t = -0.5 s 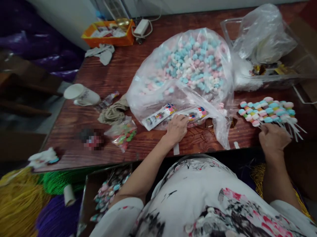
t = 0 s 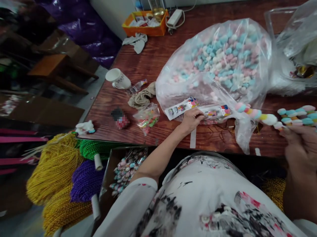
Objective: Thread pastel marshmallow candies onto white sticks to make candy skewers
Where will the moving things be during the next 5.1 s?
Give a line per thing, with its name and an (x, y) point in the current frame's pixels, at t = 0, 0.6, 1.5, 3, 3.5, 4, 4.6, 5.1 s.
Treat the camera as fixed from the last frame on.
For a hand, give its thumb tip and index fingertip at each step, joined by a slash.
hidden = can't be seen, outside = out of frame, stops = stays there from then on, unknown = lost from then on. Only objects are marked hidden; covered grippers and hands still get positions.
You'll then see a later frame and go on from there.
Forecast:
pastel marshmallow skewer with yellow band: (256, 115) (225, 119) (220, 119) (216, 140) (215, 140) (211, 139) (208, 139) (208, 144)
clear printed candy wrapper: (215, 113) (215, 113) (215, 113) (206, 138) (211, 140) (209, 139) (208, 138) (207, 144)
left hand: (204, 117)/(204, 118) (204, 119)/(205, 119) (204, 120)/(205, 120) (220, 149)/(216, 128) (224, 150)/(217, 144) (214, 150)/(208, 145) (213, 141)/(211, 137) (216, 139)/(214, 136)
right hand: (282, 131)/(284, 126) (253, 128)/(250, 126) (247, 123)/(245, 122) (245, 135)/(237, 136) (230, 138)/(227, 141) (237, 132)/(229, 136) (223, 136)/(222, 140) (224, 130)/(218, 134)

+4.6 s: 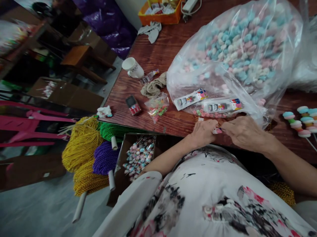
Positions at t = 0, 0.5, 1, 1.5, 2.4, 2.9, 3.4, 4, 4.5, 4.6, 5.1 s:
pastel marshmallow skewer with yellow band: (214, 130) (214, 135) (216, 125) (216, 136) (211, 136) (205, 131) (204, 125) (194, 134) (196, 134) (197, 135) (198, 138)
clear printed candy wrapper: (214, 130) (213, 135) (216, 125) (215, 138) (211, 136) (203, 132) (203, 128) (194, 135) (196, 136) (197, 136) (198, 139)
left hand: (219, 134)/(217, 130) (222, 130)/(221, 128) (218, 118)/(216, 120) (223, 127)/(223, 131) (217, 138)/(212, 141) (222, 125)/(216, 129) (209, 119)/(211, 120) (201, 123)/(200, 125) (201, 122)/(200, 123) (201, 123)/(200, 124) (204, 125)/(203, 127)
right hand: (230, 128)/(229, 133) (231, 122)/(225, 126) unknown

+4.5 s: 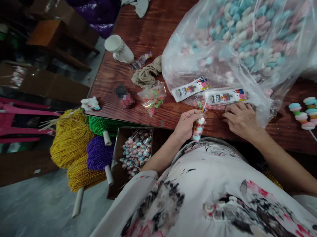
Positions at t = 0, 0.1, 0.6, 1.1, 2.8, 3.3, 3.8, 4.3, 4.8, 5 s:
pastel marshmallow skewer with yellow band: (199, 129) (200, 130) (201, 133) (206, 133) (199, 150) (204, 148) (222, 93) (205, 123) (158, 136) (123, 148)
clear printed candy wrapper: (198, 130) (199, 131) (200, 134) (205, 134) (198, 149) (202, 147) (222, 89) (204, 126) (156, 137) (122, 149)
gold twist tie: hidden hidden (229, 113) (207, 117) hidden (218, 157) (217, 123) hidden hidden hidden
left hand: (205, 115)/(203, 116) (204, 116)/(202, 117) (208, 119)/(206, 121) (213, 122)/(213, 125) (205, 168)/(218, 153) (200, 150)/(208, 137) unknown
right hand: (226, 117)/(225, 116) (225, 117)/(223, 117) (232, 117)/(230, 118) (217, 122)/(212, 121) (226, 162)/(218, 165) (224, 160)/(220, 161) (218, 121)/(220, 127) (212, 118)/(212, 120) (197, 136)/(196, 138) (211, 137)/(209, 139)

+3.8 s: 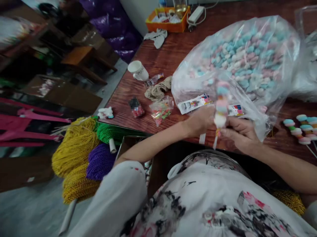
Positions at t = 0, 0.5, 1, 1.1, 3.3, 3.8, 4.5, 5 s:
pastel marshmallow skewer with yellow band: (221, 107) (207, 132) (164, 143) (131, 153) hidden hidden hidden hidden
clear printed candy wrapper: (222, 104) (207, 135) (163, 144) (130, 154) hidden hidden hidden hidden
pastel marshmallow skewer with green and orange bands: hidden hidden hidden hidden (266, 113) (248, 117) (253, 118) (256, 120)
right hand: (219, 131)/(221, 136) (214, 128)/(213, 130) (200, 145)/(199, 146) (213, 146)/(211, 149) (287, 123)/(287, 120) (271, 128)/(268, 127) (282, 129)/(279, 128) (279, 135)/(278, 132)

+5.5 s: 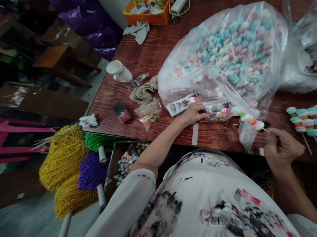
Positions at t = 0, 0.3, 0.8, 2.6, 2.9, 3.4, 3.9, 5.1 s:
pastel marshmallow skewer with green and orange bands: (248, 118) (241, 122) (237, 121) (220, 127) (217, 133) (215, 128) (208, 131) (212, 134)
clear printed candy wrapper: (218, 109) (218, 109) (214, 117) hidden (209, 131) (206, 127) (203, 129) (206, 134)
right hand: (265, 134)/(265, 132) (260, 138)/(259, 136) (265, 129)/(261, 128) (247, 132)/(242, 132) (244, 137)/(240, 137) (238, 135)/(235, 135) (230, 139)/(225, 140) (233, 137)/(231, 140)

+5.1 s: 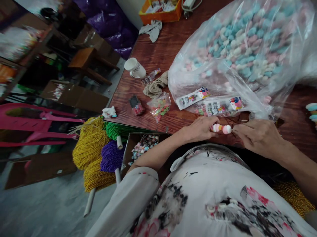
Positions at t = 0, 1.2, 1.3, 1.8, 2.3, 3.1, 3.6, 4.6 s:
pastel marshmallow skewer with green and orange bands: (218, 128) (219, 115) (219, 113) (207, 116) (207, 117) (199, 125) (198, 122) (193, 119)
clear printed candy wrapper: (212, 127) (210, 110) (210, 107) (199, 108) (201, 114) (188, 122) (192, 116) (188, 116)
left hand: (217, 135)/(218, 127) (229, 138)/(226, 127) (221, 129)/(216, 122) (209, 99)/(208, 115) (205, 102)/(209, 112) (195, 115)/(201, 120) (193, 109)/(201, 115) (198, 113)/(204, 124)
right hand: (240, 130)/(238, 134) (238, 128)/(235, 128) (238, 128)/(235, 127) (219, 128)/(218, 128) (225, 127)/(222, 125) (220, 133)/(212, 130) (213, 137)/(206, 131) (211, 131)/(209, 135)

